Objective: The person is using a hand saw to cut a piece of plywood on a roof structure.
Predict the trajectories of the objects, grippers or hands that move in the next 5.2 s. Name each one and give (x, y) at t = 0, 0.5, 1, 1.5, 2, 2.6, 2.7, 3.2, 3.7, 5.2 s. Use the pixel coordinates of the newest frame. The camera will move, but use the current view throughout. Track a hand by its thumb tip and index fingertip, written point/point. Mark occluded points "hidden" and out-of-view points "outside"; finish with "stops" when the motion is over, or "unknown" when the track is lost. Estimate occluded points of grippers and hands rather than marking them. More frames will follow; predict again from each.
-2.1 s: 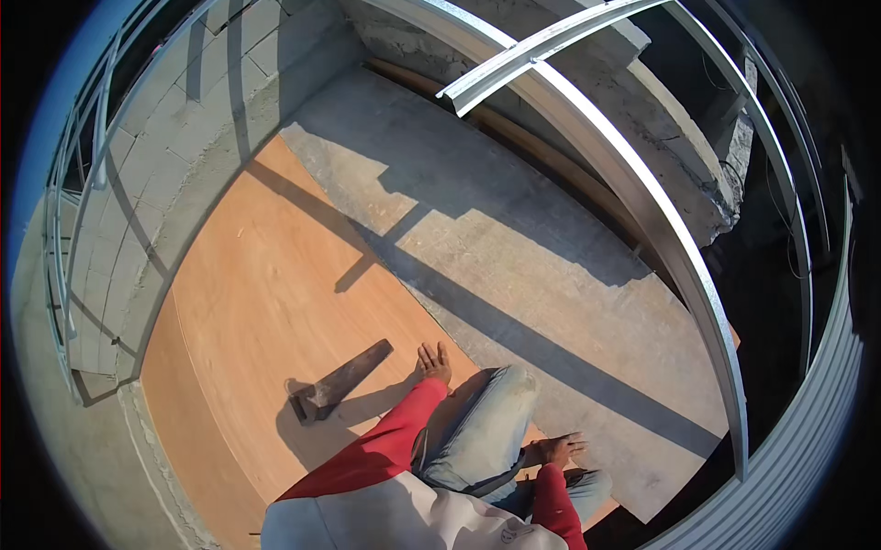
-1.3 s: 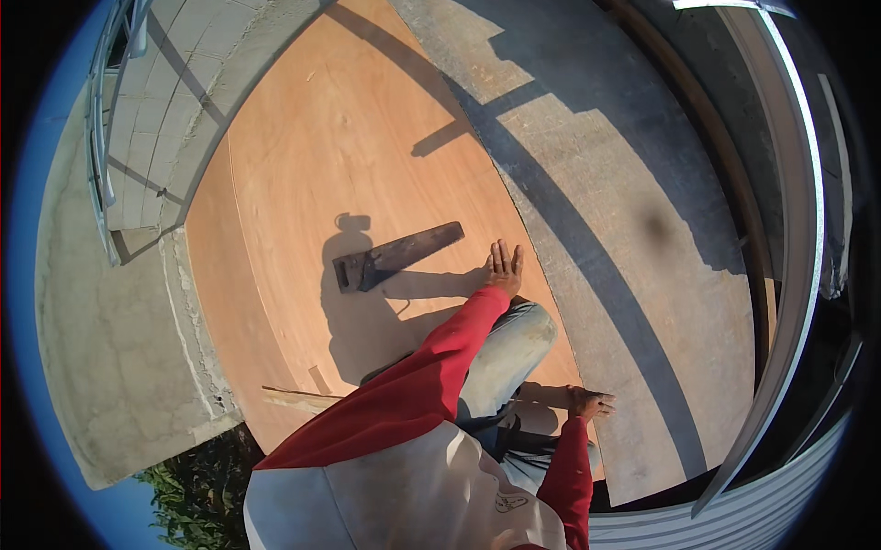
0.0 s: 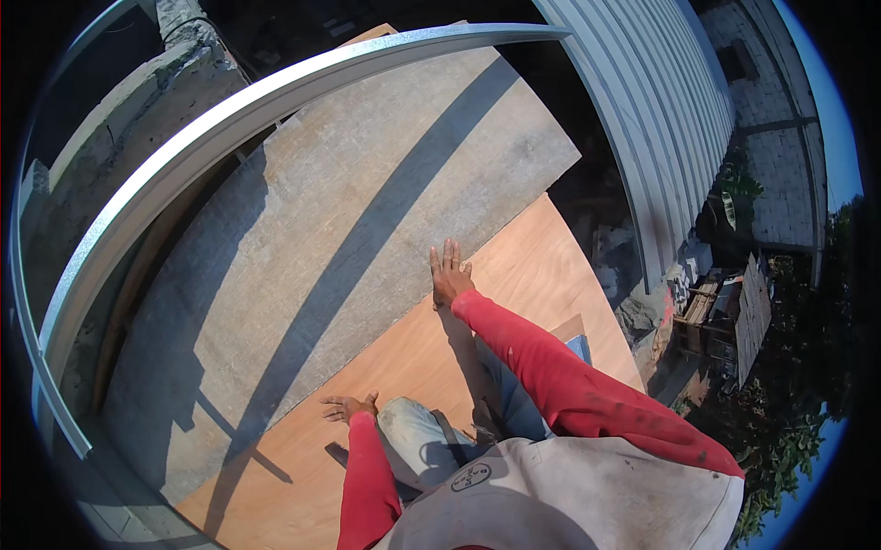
long plywood sheet with one grey face: (337, 247) (319, 244) (291, 268) (297, 328) (300, 383) (265, 331) (264, 335) (316, 200) (240, 307) (210, 311)
left hand: (375, 394)/(319, 403) (367, 392)/(313, 404) (282, 397)/(285, 396) (325, 426)/(329, 422) (347, 443)/(362, 440) (229, 418)/(231, 416) (227, 398)/(222, 418) (164, 362)/(154, 384) (186, 351)/(167, 388) (100, 392)/(87, 400)
right hand: (437, 304)/(436, 246) (543, 172)/(542, 180) (537, 154)/(535, 163) (600, 147)/(592, 162) (597, 111)/(594, 130) (604, 35)/(596, 57) (588, 32)/(606, 43) (343, 132)/(359, 87) (416, 98)/(440, 76) (263, 255)/(291, 224)

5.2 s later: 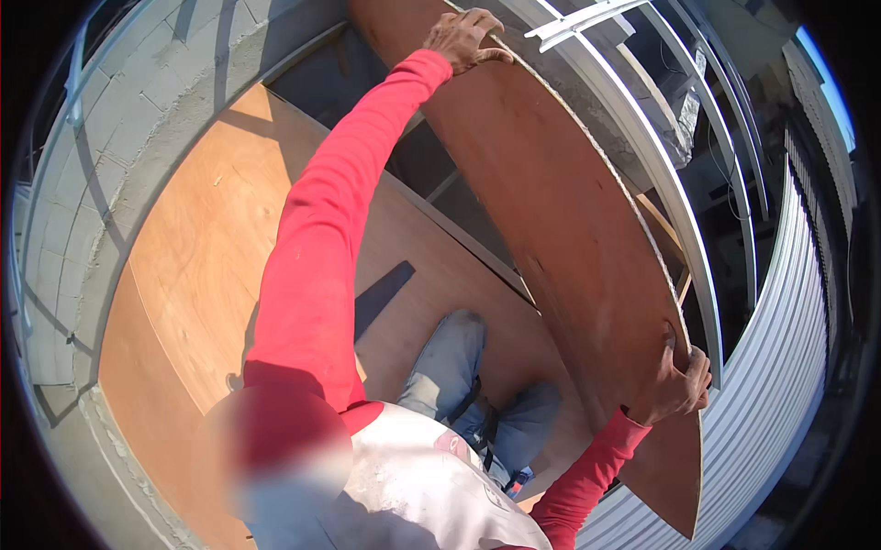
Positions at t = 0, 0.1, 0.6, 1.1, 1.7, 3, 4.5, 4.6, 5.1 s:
long plywood sheet with one grey face: (564, 220) (579, 241) (631, 322) (616, 363) (630, 343) (630, 306) (627, 344) (626, 344) (634, 348)
hand saw with wooden handle: (372, 302) (372, 302) (360, 312) (457, 285) (694, 309) (699, 266) (686, 520) (665, 546) (650, 537)
pair of short blue metal channel offcuts: (517, 478) (517, 478) (517, 478) (517, 478) (483, 498) (403, 531) (414, 538) stops
left hand: (513, 57)/(496, 27) (462, 42)/(449, 20) (342, 309)/(332, 301) (417, 241)/(416, 232) (735, 273)/(729, 249) (741, 230)/(739, 212) (741, 314)/(702, 299) (738, 334)/(701, 304) (716, 437)/(710, 403)
right hand: (674, 333)/(687, 354) (674, 326)/(687, 343) (641, 309)/(671, 323) (666, 290)/(693, 304) (532, 469)/(533, 470) (409, 519)/(415, 534) (618, 512)/(615, 518) outside (607, 529)/(612, 530)

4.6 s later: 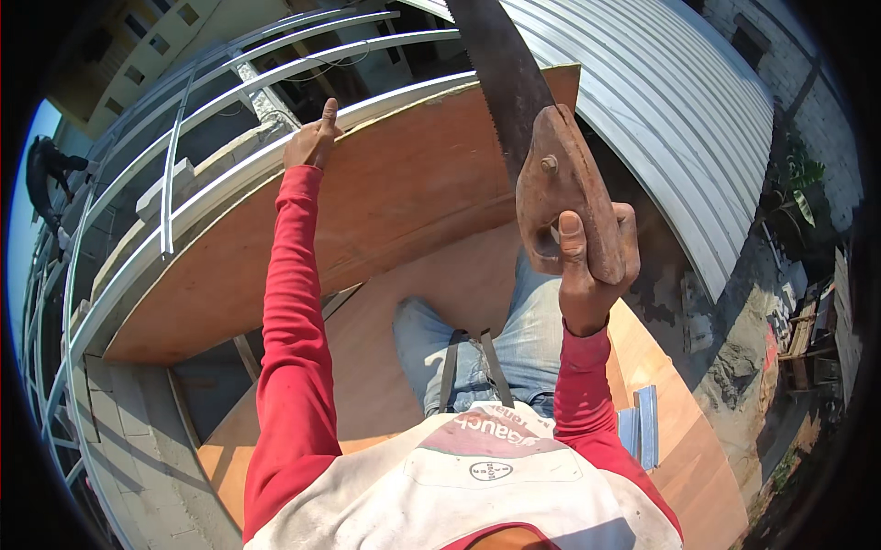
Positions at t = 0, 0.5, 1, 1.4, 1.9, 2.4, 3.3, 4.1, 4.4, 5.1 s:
long plywood sheet with one grey face: (361, 213) (348, 210) (355, 208) (360, 206) (365, 203) (361, 205) (375, 197) (381, 196) (366, 203) (358, 203)
hand saw with wooden handle: (530, 117) (542, 145) (526, 163) (522, 161) (517, 123) (520, 172) (520, 149) (523, 128) (534, 206) (515, 153)
left hand: (332, 100)/(335, 135) (470, 80)/(444, 97) (469, 74)/(438, 94) (465, 72)/(432, 90) (471, 72)/(445, 89) (453, 74)/(441, 75) (449, 70)/(445, 71) (466, 75)/(454, 77) (440, 76)/(432, 80) (437, 79)/(442, 77)
right hand: (549, 217)/(580, 215) (551, 213)/(563, 203) (537, 235)/(548, 210) (533, 234)/(546, 210) (531, 183)/(536, 159) (529, 237)/(541, 210) (529, 216)/(541, 186) (536, 187)/(545, 160) (547, 259)/(550, 231) (535, 212)/(543, 178)

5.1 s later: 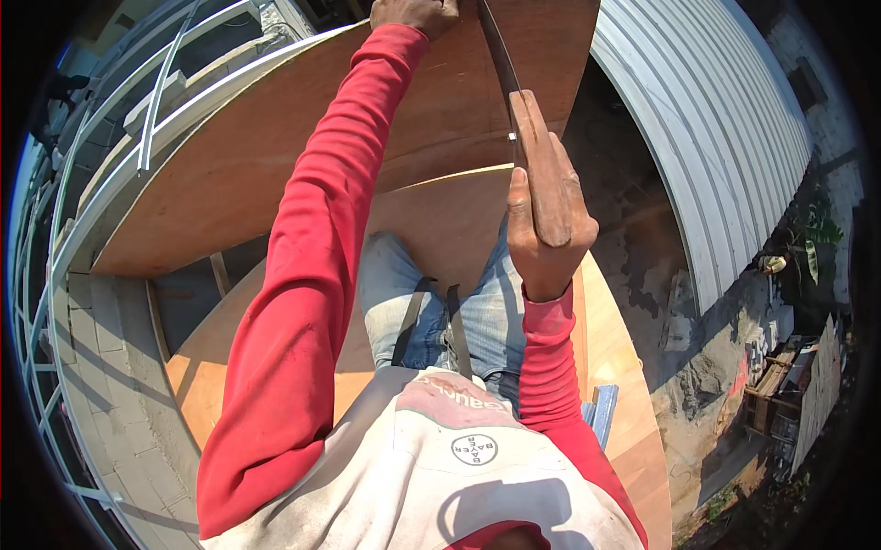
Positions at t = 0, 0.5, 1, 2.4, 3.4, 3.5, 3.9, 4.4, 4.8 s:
long plywood sheet with one grey face: (337, 124) (350, 123) (355, 125) (372, 121) (356, 116) (367, 114) (371, 108) (369, 102) (365, 101)
hand saw with wooden handle: (516, 96) (526, 178) (520, 97) (502, 57) (527, 161) (536, 193) (537, 196) (533, 211) (534, 203)
left hand: (453, 3)/(461, 2) outside outside outside outside outside outside outside outside
right hand: (525, 174)/(544, 135) (515, 248)/(537, 208) (532, 179)/(536, 144) (500, 119)/(514, 93) (533, 238)/(542, 202) (538, 284)/(552, 253) (542, 279)/(544, 246) (529, 293)/(545, 259) (534, 268)/(546, 234)

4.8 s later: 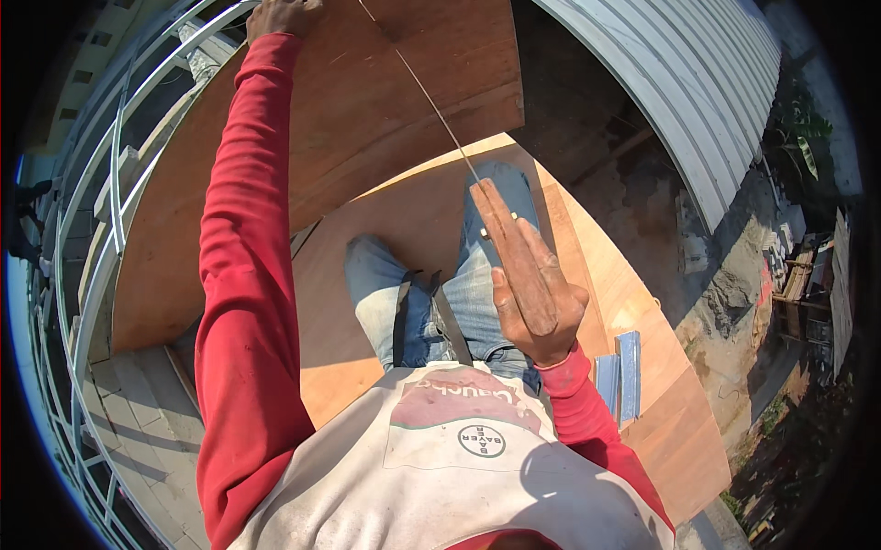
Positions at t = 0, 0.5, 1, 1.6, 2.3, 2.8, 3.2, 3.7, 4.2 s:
long plywood sheet with one grey face: (300, 117) (304, 116) (305, 118) (293, 130) (307, 118) (310, 114) (309, 115) (311, 114) (297, 140)
hand saw with wooden handle: (475, 176) (473, 180) (407, 74) (421, 100) (444, 121) (465, 165) (426, 101) (449, 127) (471, 128)
right hand: (496, 246)/(496, 207) (499, 246)/(486, 209) (417, 131)/(430, 84) (445, 157)/(452, 121) (474, 190)/(473, 156) (490, 238)/(488, 202) (442, 156)/(441, 119) (478, 191)/(468, 150) (537, 183)/(550, 137)

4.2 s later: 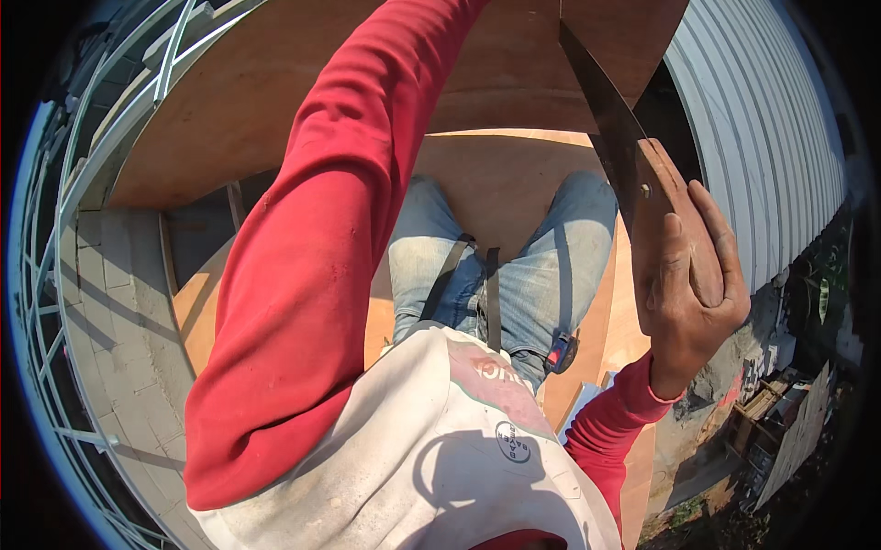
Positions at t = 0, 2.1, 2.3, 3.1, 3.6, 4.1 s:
long plywood sheet with one grey face: (392, 62) (425, 42) (442, 36) (446, 45) (438, 42) (449, 43)
hand saw with wooden handle: (633, 144) (593, 146) (576, 40) (596, 146) (608, 119) (595, 129)
right hand: (672, 222)/(692, 189) (602, 199)/(606, 154) (567, 56)/(578, 50) (601, 220)/(608, 172) (620, 190)/(631, 145) (609, 183)/(615, 150)

